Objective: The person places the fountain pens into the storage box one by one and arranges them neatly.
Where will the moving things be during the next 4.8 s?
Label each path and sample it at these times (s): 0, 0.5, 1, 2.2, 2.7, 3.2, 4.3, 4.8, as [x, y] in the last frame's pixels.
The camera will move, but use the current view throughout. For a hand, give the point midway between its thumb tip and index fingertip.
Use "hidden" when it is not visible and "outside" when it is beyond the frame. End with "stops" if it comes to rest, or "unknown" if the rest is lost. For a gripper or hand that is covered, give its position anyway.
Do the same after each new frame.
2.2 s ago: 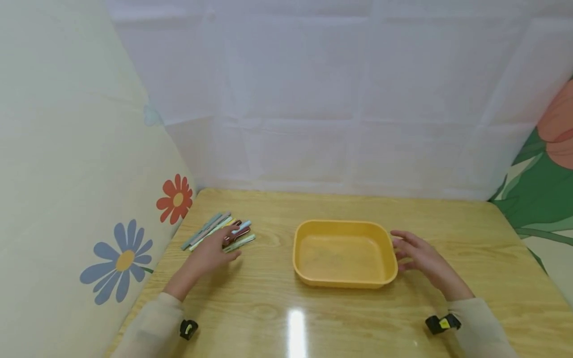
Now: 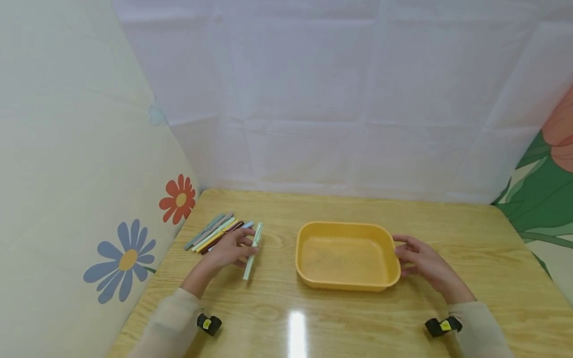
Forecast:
pale green fountain pen: [253, 251] [266, 249] [277, 247] [318, 247] [328, 247] [339, 248] [363, 254] [369, 254]
left hand: [240, 240] [253, 237] [263, 235] [302, 235] [312, 235] [322, 236] [345, 242] [351, 243]

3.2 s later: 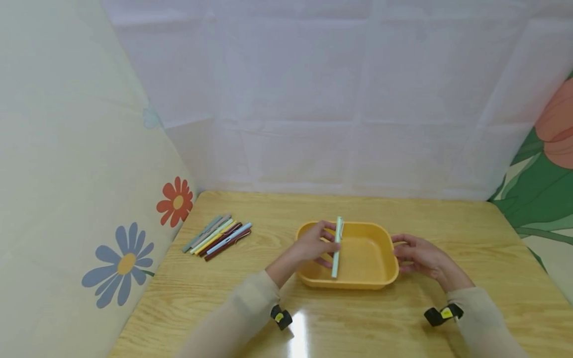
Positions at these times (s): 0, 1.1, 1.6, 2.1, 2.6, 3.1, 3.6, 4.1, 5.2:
pale green fountain pen: [338, 248] [361, 252] [367, 252] [370, 256] stops
left hand: [320, 236] [343, 242] [349, 242] [353, 249] [355, 255] [354, 257] [353, 258] [350, 259] [345, 254]

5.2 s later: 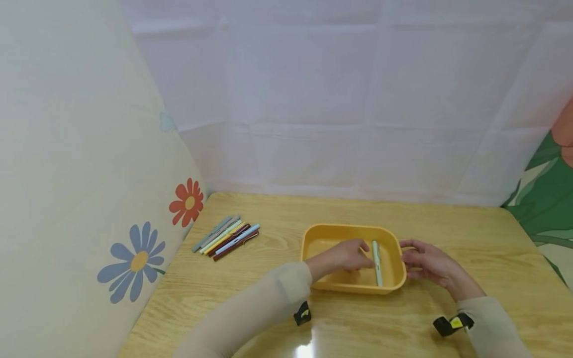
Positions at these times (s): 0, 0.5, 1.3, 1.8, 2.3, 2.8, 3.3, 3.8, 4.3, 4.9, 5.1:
left hand: [352, 257] [345, 254] [329, 250] [313, 245] [285, 238] [259, 234] [243, 233] [233, 234] [231, 238] [232, 242] [232, 243]

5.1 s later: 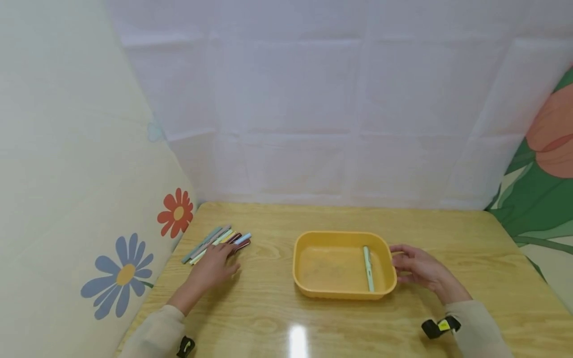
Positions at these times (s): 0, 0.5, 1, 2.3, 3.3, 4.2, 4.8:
dark red fountain pen: [231, 254] [231, 254] [232, 255] [244, 260] [264, 258] [283, 254] [296, 253]
left hand: [222, 253] [221, 252] [221, 252] [234, 250] [252, 245] [270, 242] [282, 241]

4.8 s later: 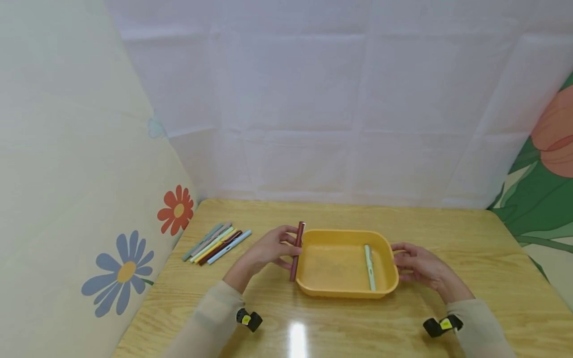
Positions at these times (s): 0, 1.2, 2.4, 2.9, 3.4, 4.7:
dark red fountain pen: [297, 252] [319, 253] [337, 257] [346, 258] [353, 260] [359, 265]
left hand: [283, 239] [305, 240] [321, 246] [330, 247] [336, 249] [343, 261]

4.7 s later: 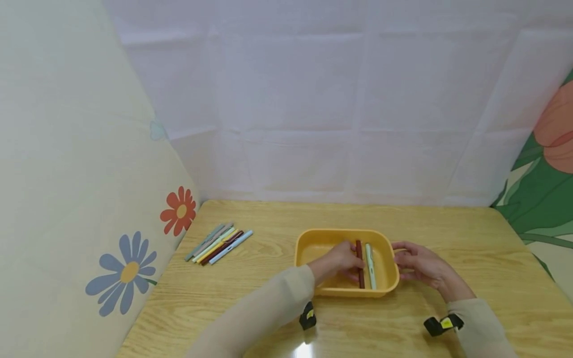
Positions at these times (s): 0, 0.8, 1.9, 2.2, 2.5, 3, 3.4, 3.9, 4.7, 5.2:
left hand: [344, 260] [349, 263] [342, 255] [337, 252] [330, 250] [314, 244] [293, 239] [260, 234] [229, 233] [223, 239]

